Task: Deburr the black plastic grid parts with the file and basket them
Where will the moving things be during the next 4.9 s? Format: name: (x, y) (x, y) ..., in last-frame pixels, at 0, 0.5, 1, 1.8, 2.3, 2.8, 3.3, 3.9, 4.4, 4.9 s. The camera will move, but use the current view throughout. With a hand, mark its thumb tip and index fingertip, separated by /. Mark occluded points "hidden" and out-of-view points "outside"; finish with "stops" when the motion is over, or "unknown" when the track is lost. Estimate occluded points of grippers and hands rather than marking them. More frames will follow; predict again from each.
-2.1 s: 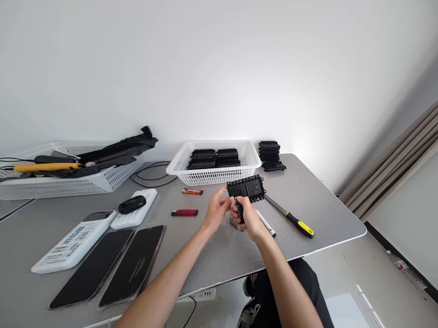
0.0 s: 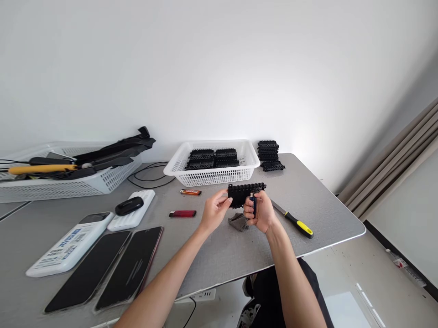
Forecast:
black plastic grid part: (246, 193) (247, 192) (236, 190) (240, 194) (244, 192) (245, 193) (244, 194) (230, 186) (241, 186) (245, 186)
blue lighter: (255, 206) (243, 210) (249, 202) (259, 189) (244, 209) (248, 208) (251, 207) (262, 196) (267, 193) (269, 193)
left hand: (234, 198)/(234, 192) (235, 198)/(235, 193) (236, 201)/(227, 191) (235, 197)/(234, 191) (237, 199)/(237, 193) (238, 200)/(238, 194) (237, 200)/(237, 195) (225, 191)/(224, 185) (219, 188)/(228, 184) (235, 196)/(234, 186)
right hand: (255, 195)/(254, 203) (239, 197)/(240, 209) unknown

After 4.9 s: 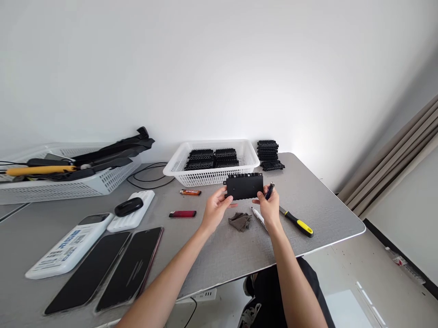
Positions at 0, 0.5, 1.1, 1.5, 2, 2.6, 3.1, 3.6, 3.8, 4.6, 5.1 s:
black plastic grid part: (244, 186) (239, 180) (245, 184) (248, 187) (246, 186) (244, 184) (241, 182) (232, 178) (235, 183) (249, 190) (239, 194)
blue lighter: (269, 192) (257, 201) (242, 212) (243, 212) (245, 209) (258, 204) (255, 202) (261, 203) (262, 209) stops
left hand: (234, 196)/(233, 186) (230, 193)/(228, 185) (235, 197)/(233, 189) (237, 199)/(237, 192) (236, 197)/(234, 190) (234, 197)/(233, 189) (231, 195)/(229, 187) (224, 192)/(221, 186) (225, 193)/(224, 188) (232, 194)/(228, 182) (233, 195)/(228, 188)

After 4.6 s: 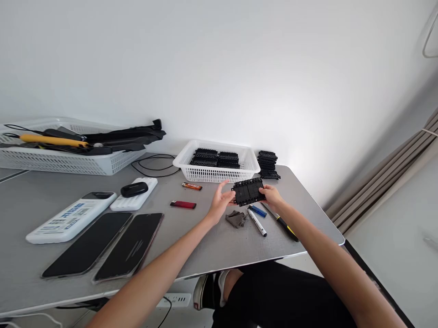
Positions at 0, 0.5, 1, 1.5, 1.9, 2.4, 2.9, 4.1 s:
black plastic grid part: (248, 191) (239, 194) (235, 189) (235, 192) (236, 194) (236, 198) stops
metal file with yellow and black handle: (279, 220) (279, 220) (276, 215) (276, 210) (269, 190) (252, 201) (259, 197) (259, 197)
left hand: (234, 192)/(230, 181) (234, 193)/(230, 187) (230, 190)/(224, 185) (230, 191)/(224, 186) (232, 193)/(225, 187) (234, 196)/(228, 191) (233, 196)/(225, 191) (231, 196)/(224, 192)
right hand: (258, 189)/(260, 190) (261, 198)/(260, 200) (274, 221)/(278, 216) (278, 213)/(277, 214) (269, 191)/(266, 199) (244, 197)/(257, 206) (251, 194)/(262, 204) (253, 194)/(264, 205)

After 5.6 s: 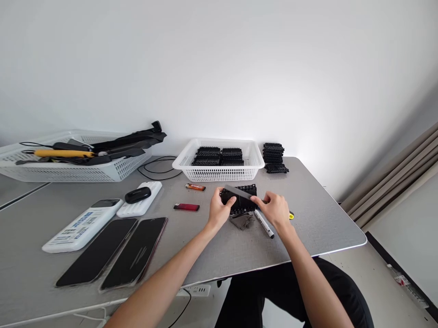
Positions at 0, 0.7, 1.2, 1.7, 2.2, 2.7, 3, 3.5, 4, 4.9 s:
black plastic grid part: (240, 200) (240, 199) (239, 199) (247, 206) (245, 203) (247, 203) (244, 198) (250, 201) (242, 202) (239, 200)
metal file with yellow and black handle: (259, 201) (261, 200) (268, 196) (269, 189) (273, 194) (271, 195) (270, 198) (275, 196) (269, 193) (255, 200)
left hand: (235, 196)/(228, 192) (236, 197)/(229, 192) (235, 196)/(228, 191) (245, 201)/(237, 196) (243, 199)/(235, 193) (235, 192)/(239, 190) (228, 189)/(234, 185) (245, 200)/(242, 189) (242, 197)/(235, 190) (241, 197)/(231, 191)
right hand: (254, 196)/(268, 207) (255, 195)/(268, 206) (263, 192)/(275, 205) (252, 197)/(266, 192) (262, 195)/(266, 196) (261, 195)/(264, 200) (258, 196)/(262, 199) (262, 192)/(268, 198) (267, 187)/(263, 203) (254, 198)/(258, 216)

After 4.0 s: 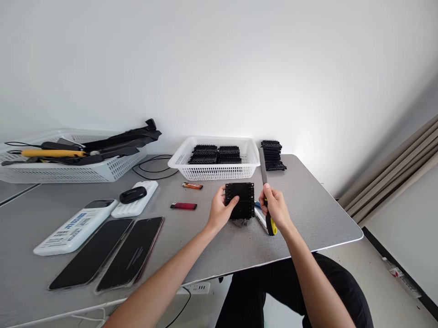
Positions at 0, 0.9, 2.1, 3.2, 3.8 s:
metal file with yellow and black handle: (267, 191) (252, 198) (252, 198) (270, 195) (264, 198)
right hand: (264, 185)/(260, 200) (251, 196)/(256, 214) (250, 198)/(256, 215) (260, 193)/(262, 192) (260, 193)/(268, 204)

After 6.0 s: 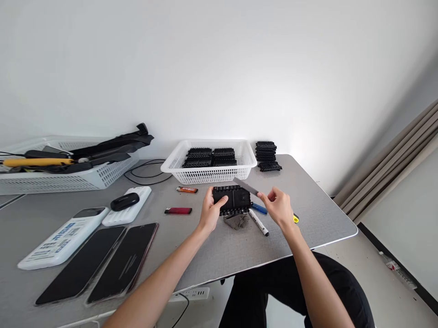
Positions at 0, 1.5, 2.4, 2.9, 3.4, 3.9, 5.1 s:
black plastic grid part: (232, 200) (236, 202) (238, 208) (238, 198) (243, 205) (238, 201) (236, 200)
metal file with yellow and black handle: (265, 198) (271, 192) (265, 198) (267, 201) (273, 196) (266, 195) (254, 200)
left hand: (230, 195)/(223, 189) (233, 198)/(228, 192) (235, 196)/(230, 193) (224, 190)/(225, 194) (242, 205)/(242, 195) (239, 201)/(234, 191) (236, 201)/(228, 192)
right hand: (259, 193)/(271, 203) (266, 188)/(271, 197) (251, 201)/(256, 208) (254, 196)/(254, 200) (259, 191)/(259, 195) (263, 188)/(258, 201) (253, 197)/(255, 214)

